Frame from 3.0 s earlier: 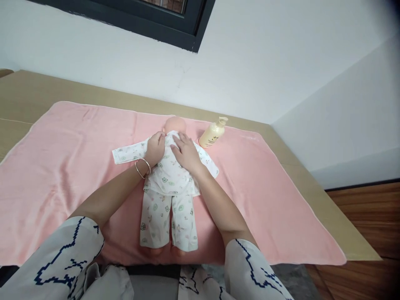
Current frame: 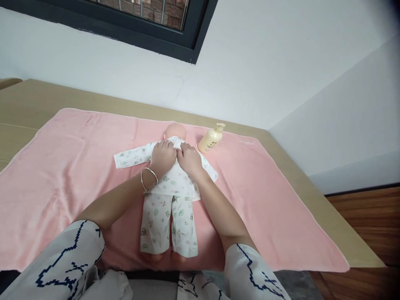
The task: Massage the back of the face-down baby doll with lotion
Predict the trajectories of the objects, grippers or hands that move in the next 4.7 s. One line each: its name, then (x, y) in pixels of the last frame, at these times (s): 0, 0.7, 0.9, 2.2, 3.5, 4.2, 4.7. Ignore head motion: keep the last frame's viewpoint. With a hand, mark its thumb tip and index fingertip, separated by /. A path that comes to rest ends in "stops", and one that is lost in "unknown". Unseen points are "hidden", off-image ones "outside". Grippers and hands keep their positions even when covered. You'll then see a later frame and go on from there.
right hand: (179, 149)/(177, 151) (179, 149)/(177, 145) (179, 148)/(179, 142) (179, 152)/(180, 144) (179, 151)/(178, 149) (180, 150)/(179, 142) (180, 150)/(180, 142)

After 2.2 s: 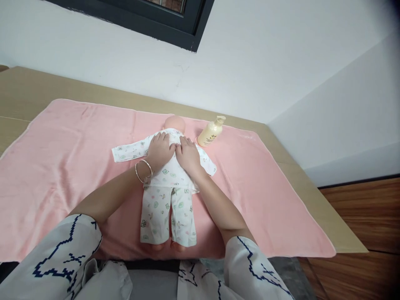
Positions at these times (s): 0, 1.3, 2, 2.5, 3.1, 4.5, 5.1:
right hand: (178, 145)/(179, 138) (178, 145)/(177, 143) (179, 143)/(179, 136) (179, 144)/(179, 136) (179, 144)/(180, 137) (177, 146)/(174, 133) (176, 145)/(170, 138)

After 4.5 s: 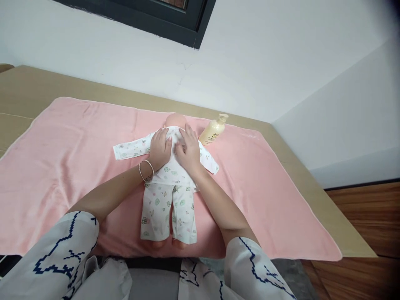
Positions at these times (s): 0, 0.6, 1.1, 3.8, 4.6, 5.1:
left hand: (170, 137)/(170, 130) (173, 139)/(173, 134) (221, 114)/(223, 109) outside/(268, 228) unknown
right hand: (177, 144)/(175, 130) (177, 143)/(171, 135) (219, 121)/(222, 104) unknown

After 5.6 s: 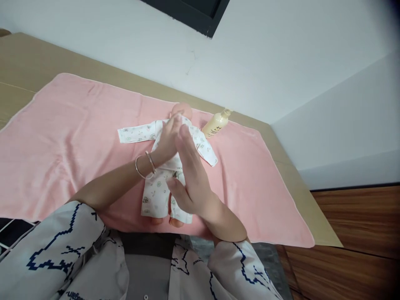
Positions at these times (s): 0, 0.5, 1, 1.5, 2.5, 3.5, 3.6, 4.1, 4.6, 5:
left hand: (176, 116)/(184, 120) (172, 124)/(177, 122) (174, 131)/(177, 125) (174, 132)/(177, 126) (180, 131)/(180, 127) (177, 130)/(177, 121) (177, 130)/(177, 122) (178, 129)/(179, 126) (175, 130)/(176, 120) (176, 130)/(178, 124)
right hand: (163, 178)/(168, 133) (177, 137)/(174, 127) (176, 137)/(175, 127) (176, 137)/(174, 127) (184, 130)/(185, 123) (182, 132)/(182, 124) (183, 130)/(185, 122) (182, 131)/(185, 121) (178, 136)/(181, 127) (184, 131)/(186, 124)

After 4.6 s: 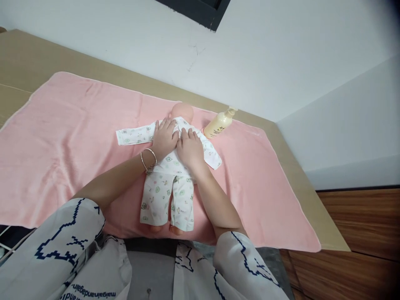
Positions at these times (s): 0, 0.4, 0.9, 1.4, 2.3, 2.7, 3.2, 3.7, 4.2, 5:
left hand: (176, 132)/(177, 121) (177, 131)/(179, 124) (178, 131)/(181, 128) (177, 132)/(179, 123) (177, 131)/(178, 126) (176, 131)/(178, 124) (176, 132)/(178, 121) (177, 133)/(178, 123) (177, 131)/(178, 126) (177, 132)/(175, 115)
right hand: (179, 138)/(182, 128) (185, 132)/(188, 124) (188, 129)/(190, 123) (183, 134)/(183, 127) (185, 134)/(186, 124) (181, 136)/(185, 127) (180, 136)/(184, 128) (183, 133)/(186, 126) (193, 128)/(196, 121) (184, 130)/(186, 120)

